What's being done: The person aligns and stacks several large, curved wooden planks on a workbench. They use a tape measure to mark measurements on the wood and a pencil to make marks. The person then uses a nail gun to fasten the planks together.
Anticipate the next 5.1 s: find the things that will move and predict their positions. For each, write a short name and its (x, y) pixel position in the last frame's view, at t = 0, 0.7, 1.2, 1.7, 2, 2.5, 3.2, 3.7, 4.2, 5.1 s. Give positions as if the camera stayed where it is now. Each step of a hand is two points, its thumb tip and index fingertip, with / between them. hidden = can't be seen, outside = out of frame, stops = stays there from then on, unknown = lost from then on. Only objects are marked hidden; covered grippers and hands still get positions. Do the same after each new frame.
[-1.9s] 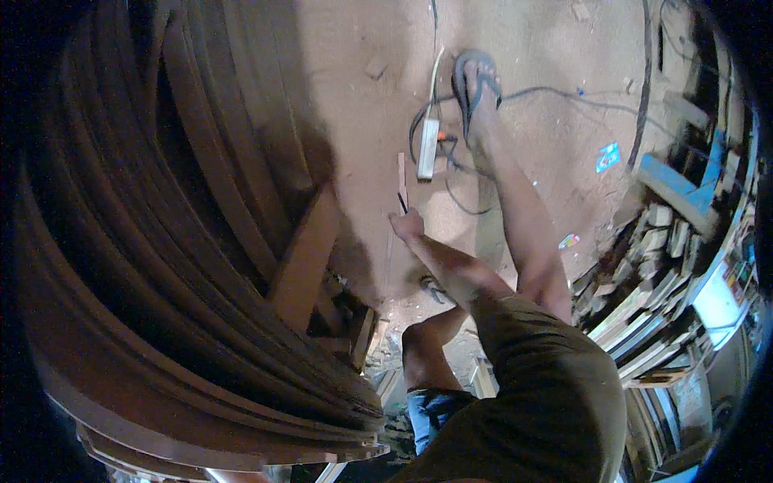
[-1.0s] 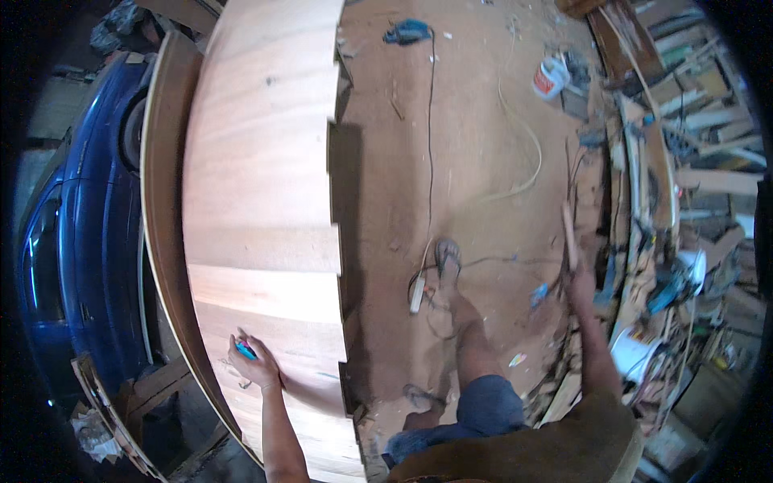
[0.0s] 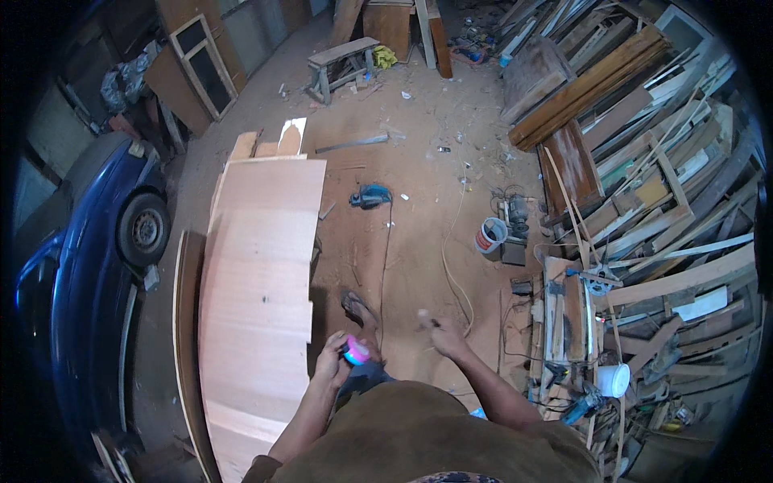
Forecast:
pink and blue tape measure with yellow blade: (355, 351) (389, 230) (396, 183) (360, 175) (357, 179) (376, 180) (336, 163) (310, 175) (324, 133) (341, 171)
black pencil: (435, 322) (394, 225) (393, 173) (352, 165) (350, 170) (370, 171) (337, 107) (276, 114) (242, 128) (231, 181)
large pale panel of joined planks: (260, 326) (260, 326) (260, 326) (260, 326) (260, 326) (260, 326) (260, 326) (260, 326) (260, 326) (251, 302)
left hand: (343, 335)/(346, 334) (216, 227)/(219, 230) (300, 268)/(290, 266) (320, 252)/(317, 255) (323, 215)/(320, 220) (343, 180)/(352, 185) (311, 153)/(320, 154) (302, 171)/(309, 176) (316, 133)/(324, 133) (334, 191)/(337, 189)
right hand: (420, 323)/(421, 329) (385, 232)/(388, 235) (384, 176)/(389, 180) (347, 171)/(356, 175) (345, 175)/(357, 178) (365, 175)/(374, 179) (328, 114)/(331, 118) (275, 121)/(278, 126) (246, 132)/(249, 134) (238, 180)/(229, 183)

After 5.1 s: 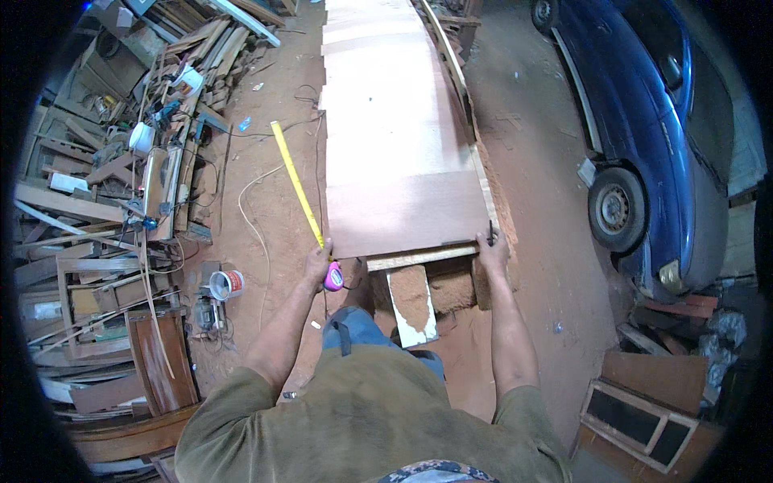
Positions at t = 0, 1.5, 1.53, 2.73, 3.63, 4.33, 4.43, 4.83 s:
pink and blue tape measure with yellow blade: (333, 277) (316, 269) (320, 272) (324, 254) (316, 253) (340, 291) (342, 290) (338, 282)
black pencil: (490, 232) (503, 202) (502, 197) (511, 214) (503, 230) (529, 268) (527, 266) (521, 255)
large pale panel of joined planks: (393, 103) (403, 171) stops
left hand: (331, 241)/(334, 251) (325, 259)/(324, 273) (330, 264)/(327, 277) (328, 253)/(320, 257) (326, 249)/(316, 257) (350, 281)/(339, 287) (350, 279)/(339, 286) (343, 276)/(338, 281)
right hand: (480, 234)/(493, 229) (491, 204)/(495, 202) (492, 200)/(494, 197) (499, 212)/(503, 220) (492, 226)/(497, 220) (516, 258)/(522, 253) (514, 256)/(520, 251) (506, 246)/(512, 241)

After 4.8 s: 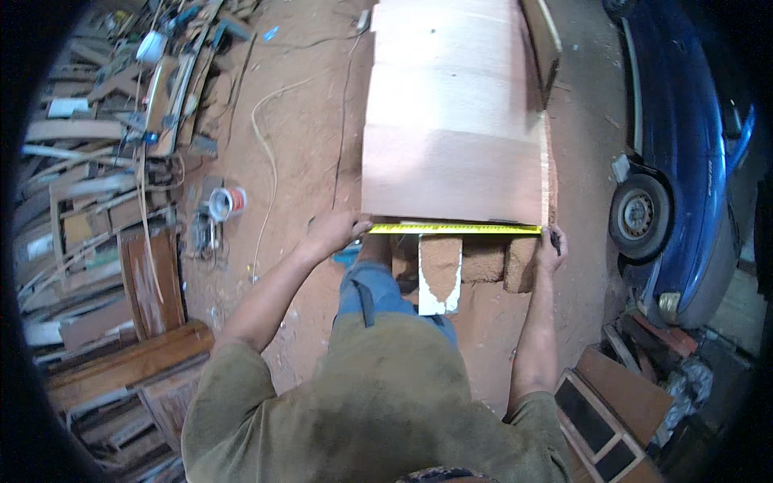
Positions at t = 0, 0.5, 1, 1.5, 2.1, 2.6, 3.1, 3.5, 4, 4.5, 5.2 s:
pink and blue tape measure with yellow blade: (359, 228) (361, 223) (350, 217) (346, 206) (351, 202) (350, 201) (351, 203) (350, 203) (350, 203) (349, 203) (308, 253)
black pencil: (556, 243) (557, 241) (568, 241) (551, 220) (418, 194) (428, 193) (425, 196) (426, 196) (426, 196) (425, 197) (505, 265)
left hand: (369, 225)/(360, 229) (372, 222)/(354, 227) (361, 216)/(347, 219) (356, 204)/(338, 211) (358, 202)/(339, 210) (358, 201)/(340, 208) (357, 202)/(339, 210) (356, 202)/(338, 210) (356, 203)/(338, 210) (357, 203)/(337, 211) (326, 210)/(327, 232)
right hand: (544, 228)/(551, 225) (547, 228)/(553, 224) (555, 225)/(563, 221) (545, 209)/(548, 207) (401, 190)/(410, 191) (405, 187)/(417, 201) (402, 190)/(414, 201) (401, 189)/(414, 202) (402, 190)/(415, 202) (401, 189)/(412, 201) (500, 244)/(492, 241)

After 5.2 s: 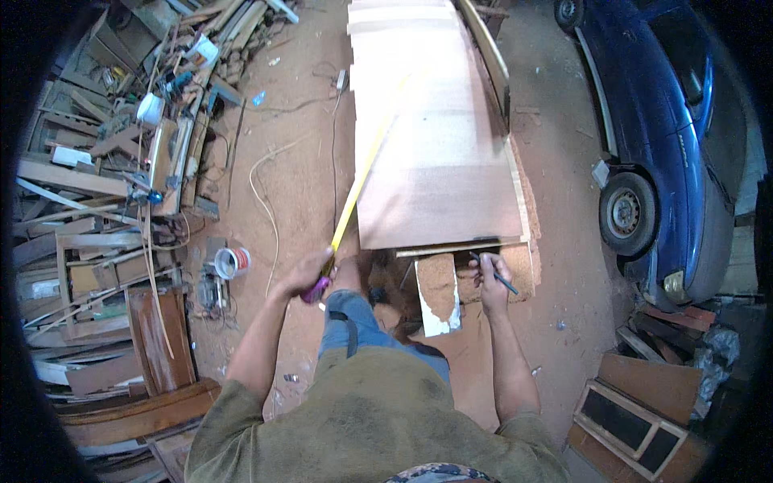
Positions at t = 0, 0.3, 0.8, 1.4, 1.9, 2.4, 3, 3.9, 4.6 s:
pink and blue tape measure with yellow blade: (316, 289) (306, 283) (242, 171) (277, 33) outside outside outside outside outside
black pencil: (495, 274) (441, 253) (319, 89) (313, 9) outside outside outside outside outside
left hand: (330, 249)/(332, 269) (314, 238)/(321, 258) (262, 148)/(265, 162) (292, 18)/(293, 26) outside outside outside outside outside
right hand: (486, 256)/(480, 256) (426, 242)/(417, 237) (313, 85)/(309, 93) outside/(304, 15) outside outside outside outside outside

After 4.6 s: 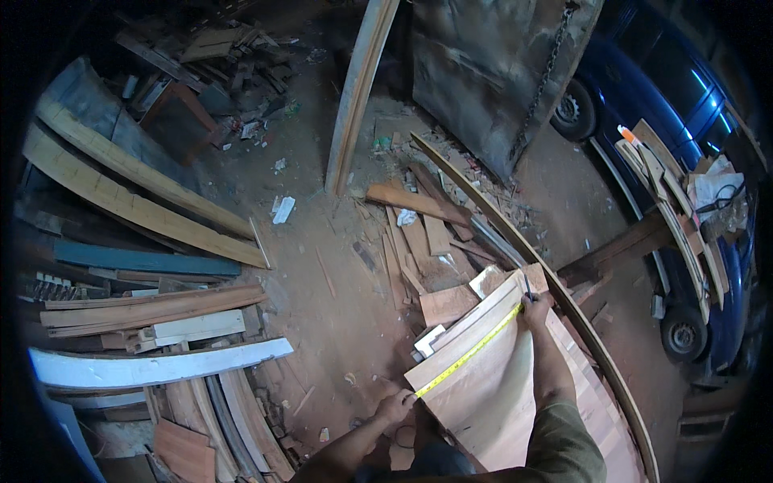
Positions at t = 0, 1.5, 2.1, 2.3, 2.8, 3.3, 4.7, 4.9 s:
pink and blue tape measure with yellow blade: (408, 400) (413, 394) (413, 394) (414, 393) (414, 393) (414, 393) outside outside
black pencil: (529, 291) (455, 356) (452, 357) (453, 358) (451, 357) (450, 356) (542, 480) (586, 470)
left hand: (415, 396)/(412, 396) (417, 389)/(413, 394) (417, 389)/(413, 394) (417, 389)/(414, 393) (418, 389)/(413, 393) (418, 389)/(414, 393) outside outside
right hand: (524, 299)/(527, 297) (432, 367)/(443, 368) (431, 366)/(442, 368) (432, 368)/(442, 369) (431, 367)/(437, 368) (430, 366)/(439, 368) (530, 478)/(525, 482) (575, 468)/(569, 473)

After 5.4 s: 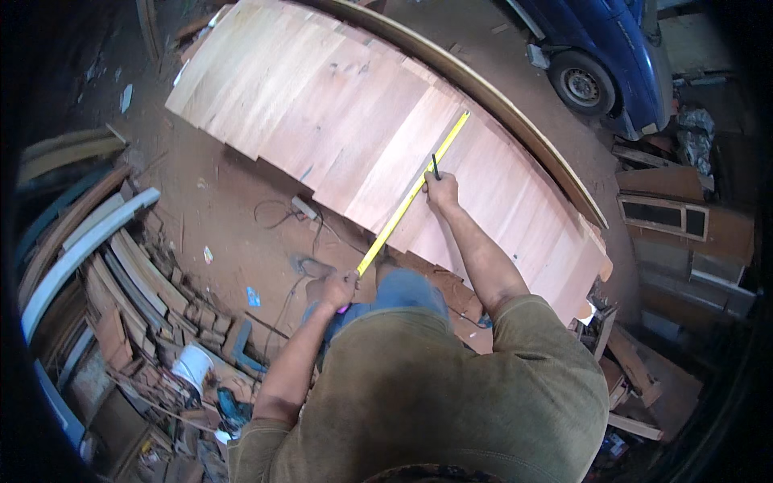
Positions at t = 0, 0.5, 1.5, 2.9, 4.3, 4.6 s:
pink and blue tape measure with yellow blade: (345, 299) (356, 285) (355, 285) (346, 282) (245, 378) (217, 383)
black pencil: (435, 168) (409, 196) (405, 190) (424, 182) hidden hidden
left hand: (355, 274)/(355, 282) (358, 277)/(358, 284) (357, 277)/(356, 281) (350, 273)/(349, 276) (238, 366)/(243, 365) (216, 374)/(224, 381)
right hand: (427, 173)/(428, 185) (390, 201)/(398, 209) (393, 206)/(405, 204) (394, 183)/(403, 192) unknown

